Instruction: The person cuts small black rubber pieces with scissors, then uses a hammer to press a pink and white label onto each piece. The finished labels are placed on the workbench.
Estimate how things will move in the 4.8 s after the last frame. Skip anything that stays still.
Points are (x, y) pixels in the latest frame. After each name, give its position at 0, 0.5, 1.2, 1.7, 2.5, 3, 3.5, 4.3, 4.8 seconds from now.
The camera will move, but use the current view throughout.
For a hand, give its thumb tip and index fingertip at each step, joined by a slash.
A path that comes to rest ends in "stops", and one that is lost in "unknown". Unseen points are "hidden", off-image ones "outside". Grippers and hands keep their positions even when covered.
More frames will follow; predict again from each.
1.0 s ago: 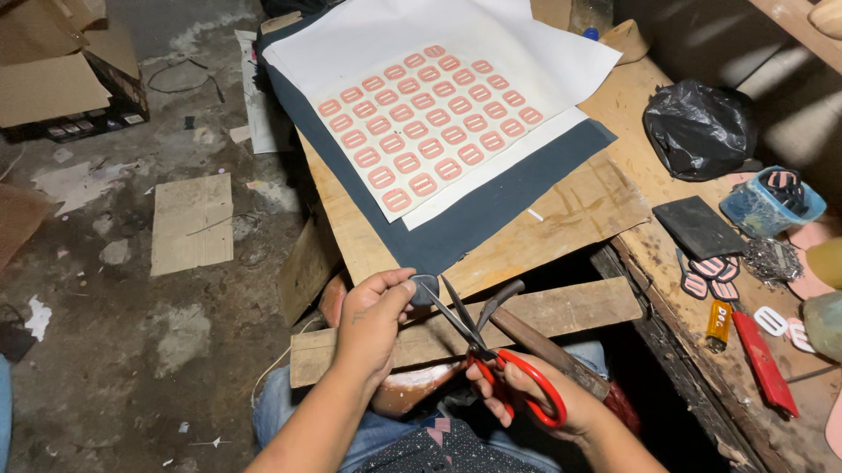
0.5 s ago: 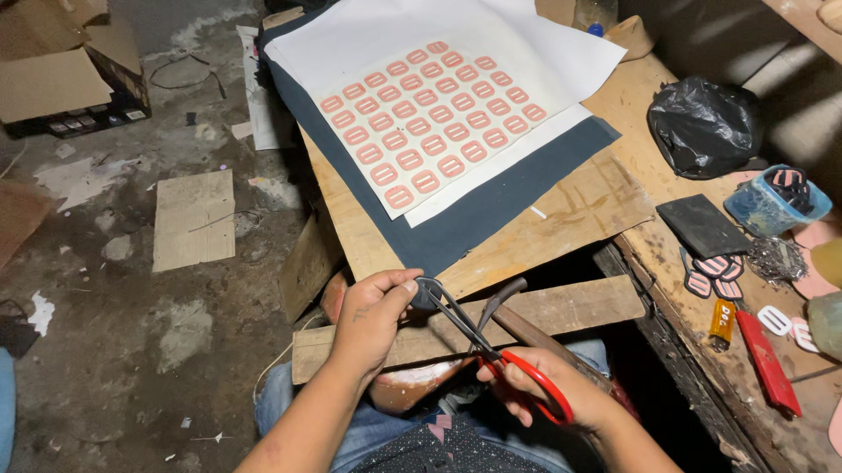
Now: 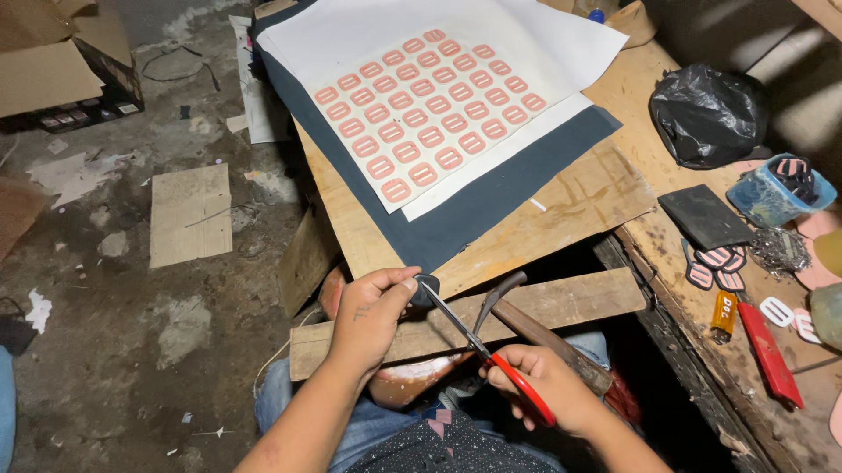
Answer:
left hand: (413, 286)/(422, 274) (412, 287)/(410, 266) (406, 275)/(420, 281) (410, 273)/(421, 291) (417, 291)/(416, 261) (418, 295)/(415, 283) (417, 298)/(415, 287) (418, 299)/(415, 289) (415, 285)/(416, 280)
right hand: (489, 374)/(484, 379) (494, 375)/(480, 384) (513, 359)/(479, 388) (491, 379)/(495, 390) (488, 387)/(492, 389) (478, 391)/(484, 391) (478, 390)/(483, 394) (483, 391)/(492, 395) (495, 377)/(470, 391)

